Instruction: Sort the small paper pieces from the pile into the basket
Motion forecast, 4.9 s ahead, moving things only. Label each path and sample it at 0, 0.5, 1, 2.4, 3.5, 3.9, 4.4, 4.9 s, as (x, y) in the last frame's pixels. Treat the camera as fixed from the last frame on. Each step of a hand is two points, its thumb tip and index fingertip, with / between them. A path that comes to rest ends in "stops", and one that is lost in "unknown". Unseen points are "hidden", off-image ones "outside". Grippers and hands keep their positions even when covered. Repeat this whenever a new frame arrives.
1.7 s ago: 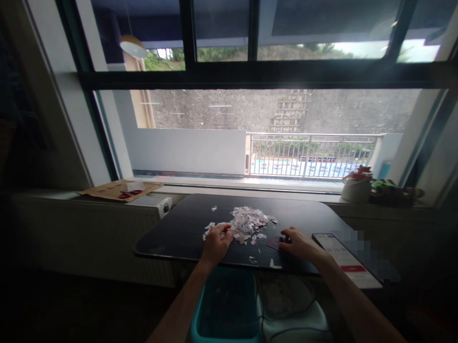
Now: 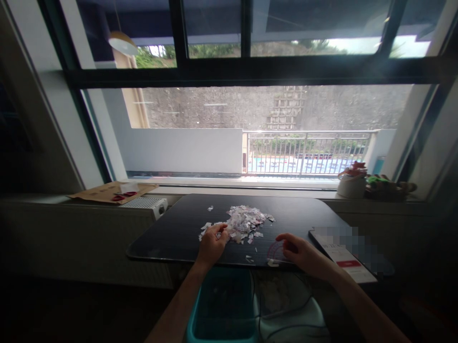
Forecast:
translucent purple protractor: (277, 252) (285, 255) (283, 254) (262, 248) (265, 247) (262, 256) (267, 260) (270, 229)
right hand: (285, 251)/(276, 243) (293, 254)/(283, 246) (290, 250)/(280, 245) (265, 248)/(258, 242) (274, 242)/(266, 242) (267, 252)/(258, 254) (273, 256)/(264, 257) (277, 227)/(273, 219)

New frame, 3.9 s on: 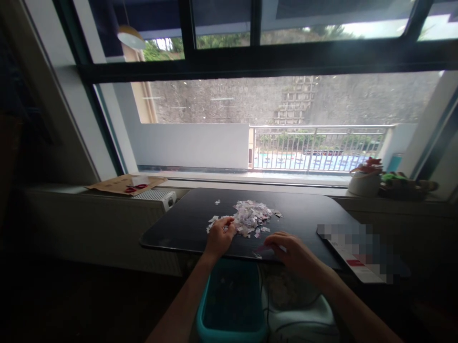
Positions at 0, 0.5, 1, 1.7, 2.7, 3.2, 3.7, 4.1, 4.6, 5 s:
translucent purple protractor: (269, 250) (274, 254) (277, 223) (269, 233) (269, 237) (267, 238) (265, 240) (259, 238) (244, 244) (239, 246)
right hand: (274, 246)/(265, 248) (280, 250)/(271, 251) (284, 222)/(280, 213) (276, 232)/(272, 225) (274, 233)/(270, 226) (273, 235)/(269, 227) (271, 237)/(265, 229) (266, 237)/(261, 228) (254, 240)/(248, 232) (247, 244)/(240, 237)

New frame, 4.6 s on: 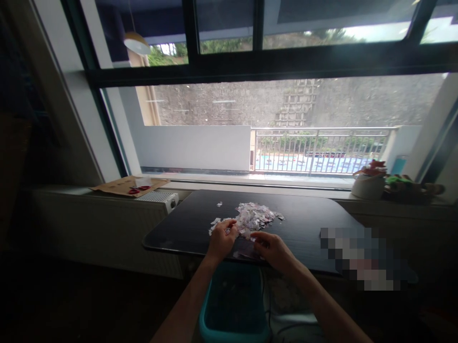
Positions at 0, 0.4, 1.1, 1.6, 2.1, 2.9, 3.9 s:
translucent purple protractor: (246, 247) (241, 249) (273, 228) (275, 237) (283, 242) (270, 245) (286, 246)
small bunch of white paper scraps: hidden hidden (259, 237) (262, 240) (267, 244) (264, 247) (270, 249)
right hand: (257, 243)/(251, 235) (249, 247)/(242, 240) (281, 229)/(274, 221) (282, 237)/(274, 235) (291, 243)/(281, 240) (277, 246)/(267, 246) (296, 245)/(287, 242)

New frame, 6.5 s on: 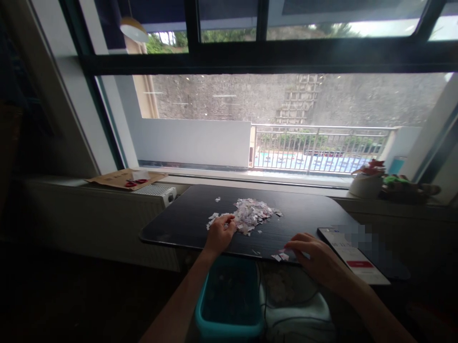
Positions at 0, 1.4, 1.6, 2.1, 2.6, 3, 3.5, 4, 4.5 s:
translucent purple protractor: (288, 252) (280, 257) (281, 262) (273, 233) (248, 244) (244, 243) (251, 222) (279, 230) (281, 229)
right hand: (295, 250)/(283, 249) (293, 263)/(276, 256) (297, 271)/(278, 263) (280, 233)/(273, 229) (255, 246)/(247, 245) (254, 243)/(245, 239) (260, 225)/(256, 223) (283, 226)/(279, 220) (288, 227)/(285, 224)

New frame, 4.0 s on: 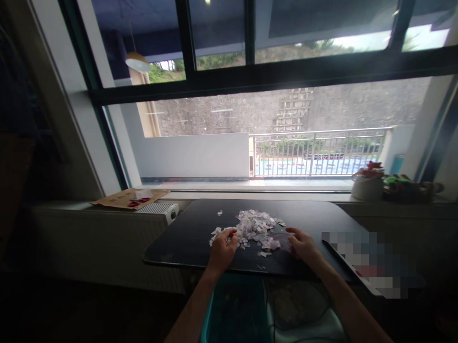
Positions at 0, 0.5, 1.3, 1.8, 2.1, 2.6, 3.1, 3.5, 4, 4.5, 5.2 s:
translucent purple protractor: (283, 240) (284, 239) (282, 249) (283, 249) (283, 253) (283, 254) (283, 255) (284, 255) (286, 251) (278, 243) (272, 250)
small rectangular paper scrap: (263, 254) (263, 254) (271, 257) (274, 261) (277, 269) (278, 271) (278, 272) (278, 273) hidden hidden hidden
right hand: (287, 236)/(283, 229) (292, 236)/(288, 234) (289, 241)/(285, 238) (291, 241)/(287, 237) (291, 243)/(286, 241) (291, 244)/(286, 241) (291, 244)/(286, 242) (290, 244)/(285, 243) (292, 239)/(288, 237) (285, 241)/(284, 239) (280, 246)/(279, 245)

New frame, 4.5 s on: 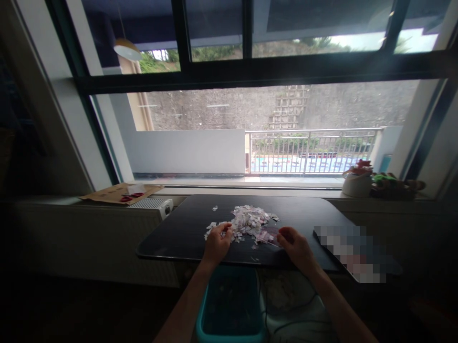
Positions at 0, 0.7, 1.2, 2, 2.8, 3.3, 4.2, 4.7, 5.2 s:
translucent purple protractor: (271, 237) (265, 244) (258, 249) (270, 249) (270, 250) (270, 251) (257, 251) (268, 235) (267, 237)
right hand: (278, 236)/(278, 233) (273, 241)/(273, 239) (265, 243)/(265, 242) (276, 237)/(274, 236) (277, 239)/(273, 238) (278, 240)/(273, 241) (264, 247)/(262, 242) (275, 233)/(273, 232) (276, 235)/(273, 230)

